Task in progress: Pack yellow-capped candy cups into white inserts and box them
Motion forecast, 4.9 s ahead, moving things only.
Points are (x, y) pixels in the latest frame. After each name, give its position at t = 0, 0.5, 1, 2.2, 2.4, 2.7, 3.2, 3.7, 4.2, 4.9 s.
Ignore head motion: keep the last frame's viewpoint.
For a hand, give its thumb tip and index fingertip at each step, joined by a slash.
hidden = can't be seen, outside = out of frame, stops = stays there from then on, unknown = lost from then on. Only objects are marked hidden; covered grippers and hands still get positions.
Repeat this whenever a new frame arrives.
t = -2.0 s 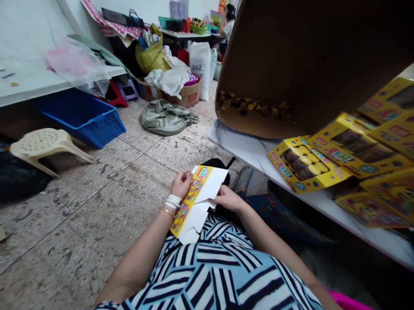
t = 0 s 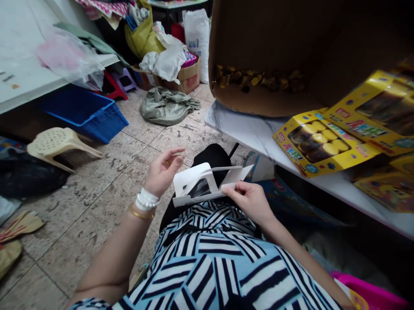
yellow and white windowed candy box: (207, 184) (208, 180) (195, 176) (194, 177) (194, 177) (194, 180) (194, 181) (194, 186) (195, 186) (193, 180)
left hand: (184, 163)/(186, 156) (190, 193)/(186, 175) (184, 182)/(153, 157) (186, 184)/(166, 165) (182, 187)/(174, 168) (182, 183)/(187, 172) (180, 175)/(173, 165) (176, 184)/(173, 168) (176, 187)/(181, 167) (175, 183)/(179, 180)
right hand: (223, 189)/(239, 201) (221, 186)/(235, 198) (212, 178)/(222, 178) unknown

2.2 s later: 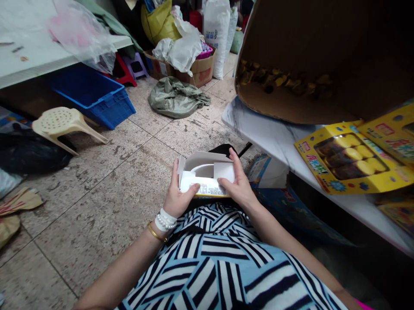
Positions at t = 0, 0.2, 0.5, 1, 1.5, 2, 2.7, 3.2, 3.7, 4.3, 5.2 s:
yellow and white windowed candy box: (207, 177) (208, 177) (206, 180) (206, 181) (207, 187) (208, 187) (206, 180) (207, 184) (206, 184) (210, 185) (213, 182)
left hand: (197, 183)/(178, 160) (194, 185)/(190, 165) (194, 182)/(199, 171) (191, 172)/(186, 161) (188, 182)/(188, 165) (187, 184)/(195, 165) (187, 181)/(192, 178) (191, 185)/(198, 181) (189, 170)/(185, 162) (198, 177)/(189, 158) (176, 178)/(171, 158)

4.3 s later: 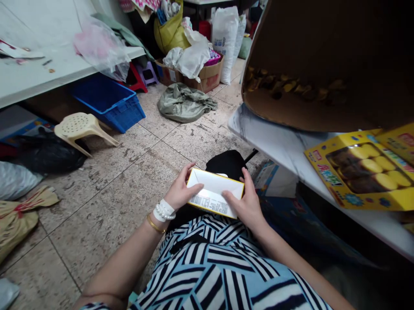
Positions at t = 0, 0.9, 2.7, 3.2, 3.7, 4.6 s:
yellow and white windowed candy box: (215, 192) (218, 190) (210, 137) (220, 126) (231, 116) (235, 97)
left hand: (203, 183)/(195, 164) (181, 185)/(177, 165) (175, 135)/(200, 126) unknown
right hand: (228, 188)/(243, 167) (235, 220)/(245, 179) (236, 126)/(224, 123) (249, 90)/(246, 84) (279, 77)/(284, 84) (244, 78)/(245, 83)

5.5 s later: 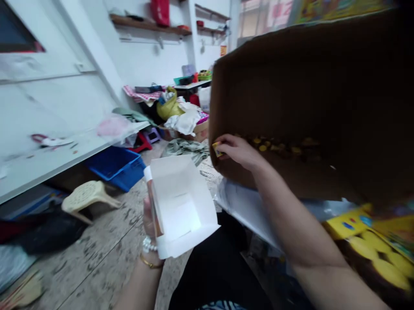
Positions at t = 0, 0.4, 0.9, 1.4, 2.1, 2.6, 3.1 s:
yellow and white windowed candy box: (181, 207) (160, 203) (177, 203) (171, 199) (178, 191) (173, 186) (176, 192)
yellow-capped candy cup: (219, 149) (181, 191) (191, 206) (187, 202) (194, 197) (190, 195) (194, 202)
left hand: (146, 195)/(160, 181) (130, 208)/(136, 196) (148, 201)/(149, 198) (138, 201)/(146, 195) (149, 186)/(151, 173) (147, 189)/(152, 183) (153, 188)/(156, 178)
right hand: (215, 148)/(212, 145) (183, 194)/(179, 182) (233, 140)/(236, 142) unknown

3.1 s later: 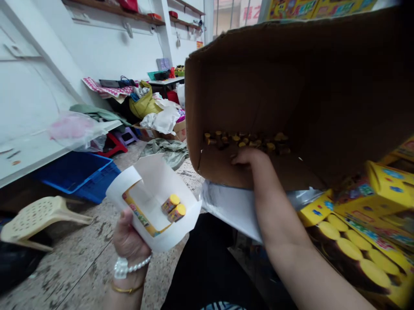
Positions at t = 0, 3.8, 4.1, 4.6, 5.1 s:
yellow and white windowed candy box: (155, 203) (168, 264) (191, 288) (195, 263) (184, 269)
yellow-capped candy cup: (177, 212) (182, 278) (208, 293) (210, 279) (201, 283)
yellow-capped candy cup: (171, 203) (180, 260) (204, 273) (207, 260) (198, 264)
yellow-capped candy cup: hidden (176, 244) (201, 256) (203, 244) (194, 247)
yellow-capped candy cup: hidden (230, 198) (203, 231) (201, 229) (191, 231)
left hand: (126, 204)/(130, 190) (133, 258)/(163, 232) (159, 268)/(174, 250) (160, 251)/(179, 229) (148, 257)/(172, 232)
right hand: (233, 162)/(235, 158) (234, 201)/(225, 187) (203, 243)/(203, 230) (256, 180)/(263, 173) (249, 176)/(255, 171)

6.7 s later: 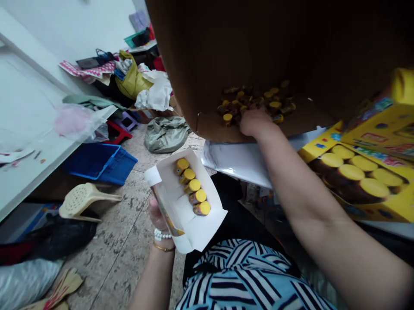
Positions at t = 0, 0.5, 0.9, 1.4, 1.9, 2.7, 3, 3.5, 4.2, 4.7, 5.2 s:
yellow and white windowed candy box: (185, 200) (179, 206) (187, 205) (180, 203) (181, 199) (185, 197) (186, 202) (181, 195) (178, 202) (184, 202) (182, 198)
yellow-capped candy cup: (202, 208) (193, 215) (194, 212) (196, 208) (196, 205) hidden hidden (199, 200) (196, 207) (198, 205) (200, 203)
yellow-capped candy cup: (198, 196) (189, 203) (190, 201) (191, 199) (190, 195) hidden hidden (194, 189) (191, 197) (193, 195) (195, 192)
yellow-capped candy cup: (193, 186) (184, 193) (184, 192) (185, 189) (185, 186) hidden hidden (186, 181) (183, 189) (186, 186) (188, 184)
yellow-capped candy cup: (187, 176) (178, 184) (191, 183) (181, 179) (180, 176) (186, 173) (187, 176) (180, 172) (177, 181) (183, 176) (182, 176)
yellow-capped candy cup: (181, 165) (172, 175) (187, 173) (174, 170) (174, 167) (181, 164) (182, 167) (173, 163) (170, 172) (178, 167) (175, 167)
yellow-capped candy cup: hidden (232, 121) (215, 158) (189, 218) (190, 213) (196, 210) (194, 215) (192, 209) (190, 215) (199, 213) (195, 211)
yellow-capped candy cup: hidden hidden hidden hidden (210, 171) (192, 196) (189, 202) (186, 197) (183, 205) (191, 202) (189, 200)
yellow-capped candy cup: hidden hidden hidden hidden hidden (230, 121) (230, 121) (239, 115) (232, 140) (174, 192) (175, 189)
left hand: (152, 199)/(176, 175) (147, 205)/(170, 185) (158, 204)/(169, 194) (149, 204)/(169, 181) (152, 199)/(173, 179) (159, 198)/(175, 185) (159, 201)/(176, 188) (158, 199)/(172, 190) (153, 207)/(169, 188) (159, 207)/(171, 185) (157, 203)/(176, 182)
right hand: (239, 119)/(239, 116) (229, 127)/(229, 118) (193, 219)/(189, 202) (250, 132)/(253, 130) (210, 161)/(203, 167) (192, 201)/(187, 197) (192, 205)/(186, 196) (238, 123)/(244, 112) (230, 142)/(229, 135) (187, 193)/(187, 191) unknown

